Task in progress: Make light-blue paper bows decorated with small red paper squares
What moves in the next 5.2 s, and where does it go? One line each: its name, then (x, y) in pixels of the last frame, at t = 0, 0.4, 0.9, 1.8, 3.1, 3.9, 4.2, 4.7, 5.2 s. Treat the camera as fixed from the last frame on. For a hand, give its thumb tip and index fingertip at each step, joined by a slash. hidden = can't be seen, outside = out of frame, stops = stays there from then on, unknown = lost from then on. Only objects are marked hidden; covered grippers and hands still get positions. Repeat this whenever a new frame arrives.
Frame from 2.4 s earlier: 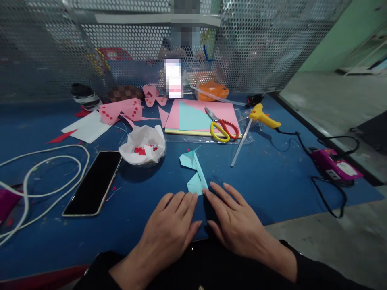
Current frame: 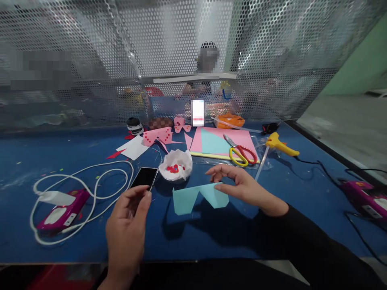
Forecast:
light-blue paper bow: (200, 194) (199, 197) (191, 196) (196, 200) (188, 207) stops
yellow glue gun: (276, 143) (276, 143) (276, 143) (273, 139) (222, 196) (222, 197) stops
left hand: (151, 192)/(148, 186) (206, 190)/(204, 193) (201, 181)/(198, 180) (201, 181)/(201, 186) (192, 182)/(197, 181) (193, 183)/(194, 188) stops
right hand: (215, 185)/(207, 175) (212, 178)/(207, 159) (211, 178)/(208, 172) (273, 143)/(277, 142) (214, 205)/(217, 200) (212, 204)/(217, 202) (213, 203)/(220, 204) stops

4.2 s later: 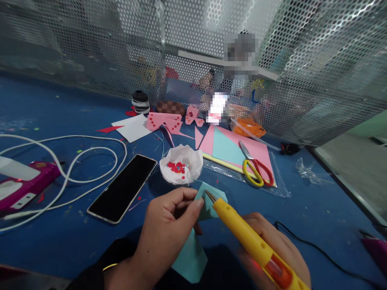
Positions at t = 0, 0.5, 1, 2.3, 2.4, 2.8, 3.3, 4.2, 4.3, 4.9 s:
light-blue paper bow: (195, 238) (195, 238) (195, 238) (195, 237) (195, 237) (194, 237) (194, 236) (194, 227) (193, 227) (195, 230)
yellow glue gun: (256, 245) (256, 245) (256, 243) (255, 243) (256, 243) (257, 243) (260, 244) (333, 205) (329, 204) (295, 201)
left hand: (205, 201)/(206, 207) (205, 200)/(206, 206) (204, 201)/(207, 205) (205, 201)/(207, 206) (205, 200)/(208, 203) (203, 201)/(209, 198) (203, 199)/(209, 197) (209, 195)/(200, 192) stops
right hand: (237, 247)/(240, 244) (237, 246)/(239, 244) (235, 245)/(241, 247) (235, 242)/(242, 246) (232, 241)/(240, 248) (233, 240)/(241, 245) (235, 242)/(243, 245) (280, 200)/(274, 214) (280, 199)/(275, 200) (279, 206)/(277, 206)

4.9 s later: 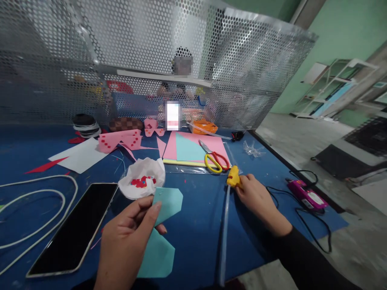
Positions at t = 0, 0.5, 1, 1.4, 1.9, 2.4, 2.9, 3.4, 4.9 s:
light-blue paper bow: (157, 235) (158, 233) (159, 234) (160, 236) (159, 237) (155, 242) (72, 242) (86, 230) (102, 242)
yellow glue gun: (234, 178) (236, 185) (236, 185) (236, 185) (235, 182) (253, 164) stops
crumpled clear plastic scrap: (252, 150) (248, 150) (248, 159) (249, 172) stops
white paper-lined bowl of red squares: (143, 179) (143, 179) (143, 179) (143, 179) (143, 179) (143, 179) (143, 179) (144, 181) (161, 188)
left hand: (167, 202)/(161, 200) (167, 201)/(161, 200) (167, 203)/(160, 201) (168, 203)/(162, 200) (169, 205)/(165, 201) (165, 207)/(164, 205) (79, 206)/(73, 207) (94, 197)/(96, 197) (110, 210)/(111, 213)
right hand: (237, 186)/(236, 185) (246, 148)/(246, 144) (255, 157)/(256, 153) (261, 172)/(260, 168) (243, 194)/(248, 196) (261, 172)/(265, 179) (181, 199)/(173, 185) (152, 193)/(151, 195) (167, 200)/(171, 205)

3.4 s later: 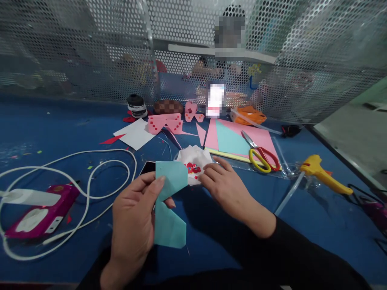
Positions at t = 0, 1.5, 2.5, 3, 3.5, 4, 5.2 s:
light-blue paper bow: (164, 205) (170, 215) (184, 216) (230, 224) (237, 224) (245, 227) (235, 226)
white paper-lined bowl of red squares: (193, 165) (209, 176) stops
small red paper square: hidden hidden (229, 182) (263, 194) (259, 201) (255, 200) (240, 208)
left hand: (169, 177)/(165, 176) (175, 189)/(169, 189) (193, 187)/(185, 185) (236, 191)/(219, 188) (238, 195)/(233, 195) (251, 210)/(251, 210) (240, 205)/(235, 213)
right hand: (202, 179)/(199, 180) (213, 187)/(216, 193) (232, 182)/(229, 186) (267, 194)/(264, 199) (264, 202)/(261, 205) (259, 199)/(256, 204) (274, 197)/(271, 189)

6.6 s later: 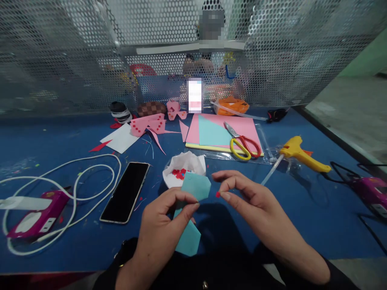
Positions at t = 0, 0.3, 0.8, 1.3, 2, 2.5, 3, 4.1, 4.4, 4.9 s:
light-blue paper bow: (190, 217) (192, 218) (188, 223) (188, 227) (190, 231) (189, 233) (189, 228) (184, 230) (184, 232) (182, 237)
small red paper square: (218, 195) (210, 199) (206, 206) (199, 197) (200, 195) (199, 194) (198, 196) (193, 195) (194, 197) (193, 199)
left hand: (196, 203)/(196, 206) (195, 209)/(201, 212) (196, 201)/(187, 196) (200, 203)/(203, 195) (199, 199)/(203, 198) (197, 198)/(201, 200) (199, 199)/(202, 198) (197, 198)/(199, 198) (197, 200)/(200, 199) (196, 198)/(192, 210)
right hand: (221, 192)/(220, 199) (215, 195)/(214, 202) (213, 203)/(210, 209) (207, 196)/(203, 198) (207, 196)/(203, 196) (206, 196)/(203, 198) (209, 197)/(209, 188) (218, 200)/(219, 190) (211, 205)/(210, 188) (209, 212)/(207, 194)

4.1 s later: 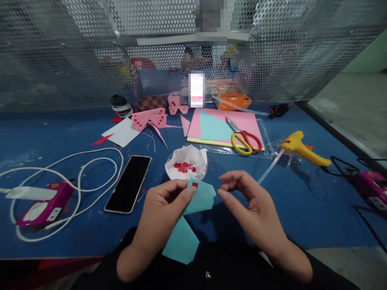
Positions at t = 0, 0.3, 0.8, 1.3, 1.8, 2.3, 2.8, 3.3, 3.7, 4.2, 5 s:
light-blue paper bow: (186, 217) (187, 220) (185, 223) (185, 222) (181, 218) (185, 214) (183, 211) (182, 207) stops
yellow glue gun: (299, 147) (299, 147) (299, 147) (299, 147) (299, 147) (295, 143) (336, 131) (245, 211) (226, 210) (224, 207) (225, 206)
small red paper square: (195, 185) (196, 187) (195, 189) (194, 190) (184, 181) (186, 177) (185, 173) stops
left hand: (199, 187)/(201, 188) (199, 190)/(202, 189) (198, 188)/(194, 199) (193, 183)/(197, 198) (194, 196)/(193, 204) (196, 192)/(196, 205) (193, 187)/(196, 194) (190, 184)/(193, 194) (189, 183)/(193, 197) (190, 183)/(194, 198) (189, 182)/(191, 201)
right hand: (220, 189)/(221, 181) (213, 195)/(212, 179) (210, 201)/(209, 184) (213, 200)/(211, 183) (266, 158)/(268, 149) (299, 153)/(302, 152) (317, 137)/(312, 140) (240, 214)/(225, 202) (219, 222)/(219, 210) (219, 213)/(220, 207) (218, 209)/(222, 209)

